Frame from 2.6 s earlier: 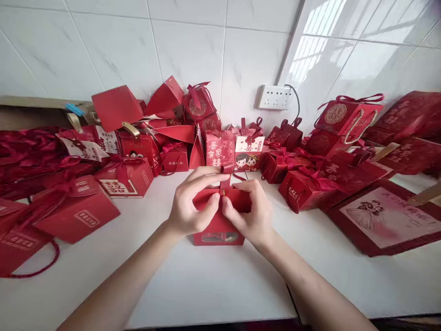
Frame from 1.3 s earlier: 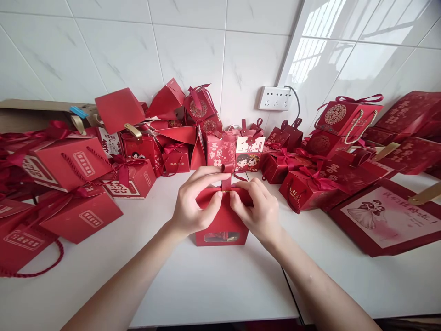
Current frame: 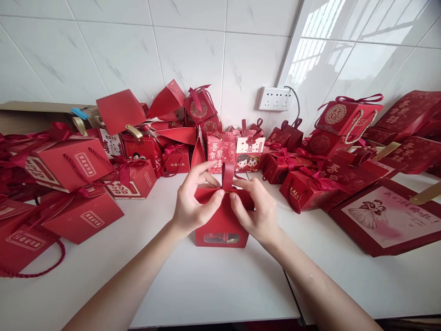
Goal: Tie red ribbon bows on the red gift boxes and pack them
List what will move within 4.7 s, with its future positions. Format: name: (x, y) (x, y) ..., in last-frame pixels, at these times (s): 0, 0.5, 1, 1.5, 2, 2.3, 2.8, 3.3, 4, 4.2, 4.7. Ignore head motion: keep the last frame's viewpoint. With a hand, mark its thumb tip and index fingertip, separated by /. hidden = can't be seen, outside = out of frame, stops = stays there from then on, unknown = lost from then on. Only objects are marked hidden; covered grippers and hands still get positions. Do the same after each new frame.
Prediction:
red gift bag with clear window: (222, 220) (222, 220) (221, 221) (221, 221) (244, 186) (251, 193) (227, 181) (231, 182) (235, 189) (235, 192) (243, 193)
left hand: (222, 190)/(219, 164) (220, 190)/(221, 196) (221, 192)/(222, 193) (222, 191)/(223, 194) (234, 199)/(217, 171) (235, 214)/(226, 188) (196, 168)/(207, 173) (194, 172)/(206, 175) (206, 178)/(220, 186) (208, 178)/(224, 188) (226, 216)/(225, 199)
right hand: (234, 193)/(232, 188) (235, 192)/(232, 194) (233, 193)/(233, 196) (236, 195)/(234, 198) (281, 170)/(278, 175) (283, 169)/(280, 162) (250, 171)/(255, 166) (258, 168)/(257, 169) (265, 175)/(281, 172) (260, 177)/(274, 174) (274, 176)/(261, 184)

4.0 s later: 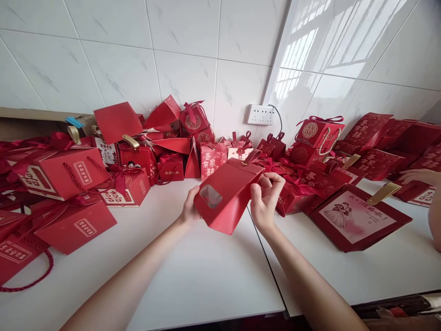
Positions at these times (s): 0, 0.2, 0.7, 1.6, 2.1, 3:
left hand: (200, 185)/(214, 193) (203, 186)/(217, 194) (219, 220)/(218, 204) (223, 215)/(212, 185) (224, 215)/(211, 187) (215, 201)/(206, 185)
right hand: (252, 182)/(265, 180) (248, 184)/(260, 181) (259, 183)/(250, 190) (255, 180)/(248, 173) (256, 179)/(249, 173) (234, 186)/(229, 187)

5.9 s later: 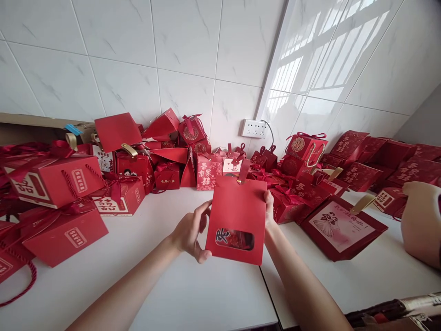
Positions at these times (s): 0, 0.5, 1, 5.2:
red gift bag with clear window: (238, 220) (232, 211) (231, 211) hidden
left hand: (211, 255)/(213, 201) (211, 203)/(215, 201) (209, 202)/(214, 200) (64, 182)/outside
right hand: (262, 188)/(239, 192) (244, 191)/(234, 198) unknown

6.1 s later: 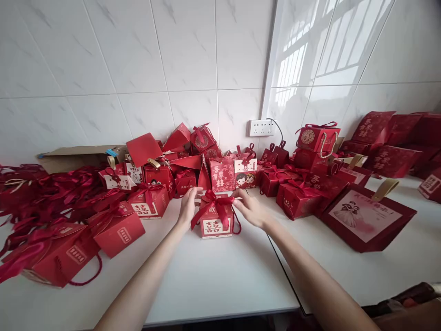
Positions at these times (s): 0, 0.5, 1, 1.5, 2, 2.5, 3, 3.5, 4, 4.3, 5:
red gift box with satin ribbon and cord handles: (216, 218) (218, 223) (220, 225) (221, 223) (221, 222) (223, 225) (218, 223) (218, 219) (225, 225) (223, 226) (225, 219)
left hand: (195, 189)/(203, 192) (213, 205)/(214, 197) (213, 200)/(210, 205) (207, 202)/(203, 212) (199, 194)/(195, 211) (174, 198)/(176, 199) (205, 149)/(220, 140) (190, 144)/(186, 170) (232, 220)/(220, 208) (227, 217)/(221, 206) (215, 203)/(214, 201)
right hand: (230, 200)/(231, 203) (230, 201)/(238, 211) (233, 198)/(236, 209) (233, 201)/(234, 207) (238, 202)/(242, 218) (272, 186)/(276, 191) (254, 130)/(226, 145) (251, 160)/(258, 194) (230, 204)/(225, 210) (230, 208)/(228, 211) (227, 204)/(228, 207)

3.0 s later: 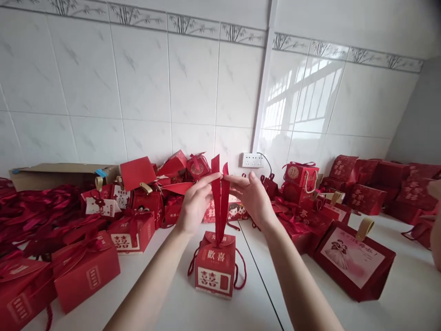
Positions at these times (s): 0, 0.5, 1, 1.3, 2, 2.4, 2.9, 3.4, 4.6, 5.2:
red gift box with satin ribbon and cord handles: (216, 264) (216, 258) (219, 264) (217, 266) (220, 257) stops
left hand: (207, 182)/(220, 174) (194, 177)/(186, 201) (227, 258)/(215, 243) (221, 254)/(216, 240) (209, 236)/(208, 234) (208, 239)/(209, 235) (210, 239)/(210, 233) (213, 237)/(212, 235) (213, 232)/(210, 234) (212, 233)/(210, 234)
right hand: (252, 169)/(226, 179) (250, 197)/(256, 230) (225, 239)/(220, 245) (225, 243)/(222, 247) (222, 238)/(223, 242) (223, 237)/(223, 239) (229, 238)/(227, 238) (229, 238)/(228, 236) (226, 232)/(228, 234) (231, 228)/(232, 232)

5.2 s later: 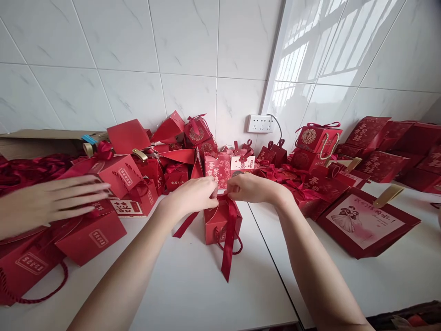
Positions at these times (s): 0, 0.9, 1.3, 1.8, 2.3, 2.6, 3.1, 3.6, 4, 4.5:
left hand: (212, 200)/(210, 202) (218, 198)/(216, 197) (209, 196)/(211, 196) (212, 189)/(203, 196) (203, 169)/(202, 173) (196, 156)/(191, 174) (204, 183)/(192, 192) (208, 178)/(194, 186) (204, 156)/(205, 169) (190, 135)/(190, 151)
right hand: (233, 196)/(234, 200) (230, 197)/(233, 198) (227, 201)/(231, 196) (231, 177)/(242, 180) (231, 176)/(233, 180) (249, 142)/(249, 156) (303, 116)/(295, 132) (341, 116)/(344, 126) (280, 139)/(283, 136) (248, 148)/(244, 150)

